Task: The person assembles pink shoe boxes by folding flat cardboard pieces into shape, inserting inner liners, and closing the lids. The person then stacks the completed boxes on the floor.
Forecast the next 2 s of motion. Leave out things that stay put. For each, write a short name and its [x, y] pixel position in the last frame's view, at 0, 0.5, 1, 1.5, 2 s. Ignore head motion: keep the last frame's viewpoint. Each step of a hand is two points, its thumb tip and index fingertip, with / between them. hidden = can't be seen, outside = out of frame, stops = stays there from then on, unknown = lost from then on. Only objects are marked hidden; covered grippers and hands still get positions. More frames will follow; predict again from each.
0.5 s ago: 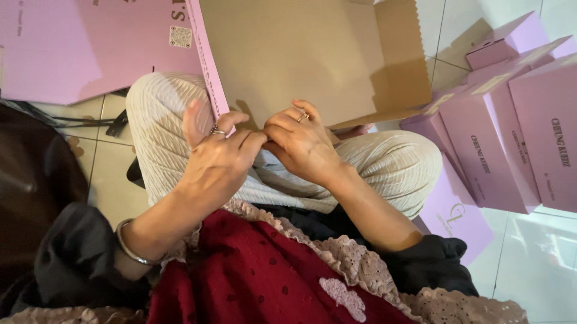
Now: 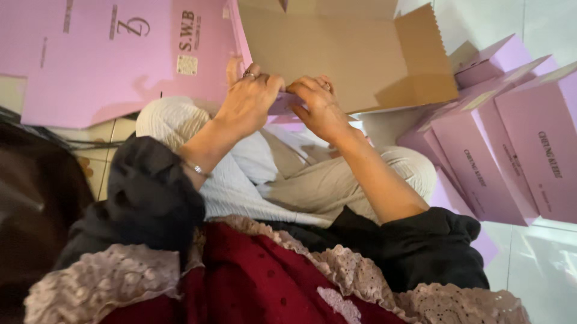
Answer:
left hand: [263, 95]/[275, 86] [255, 88]/[258, 84] [255, 96]/[257, 92] [275, 96]/[282, 95] [283, 118]/[283, 115]
right hand: [294, 110]/[290, 94] [332, 109]/[339, 93] [329, 130]/[330, 115] [325, 100]/[323, 99] [304, 115]/[299, 118]

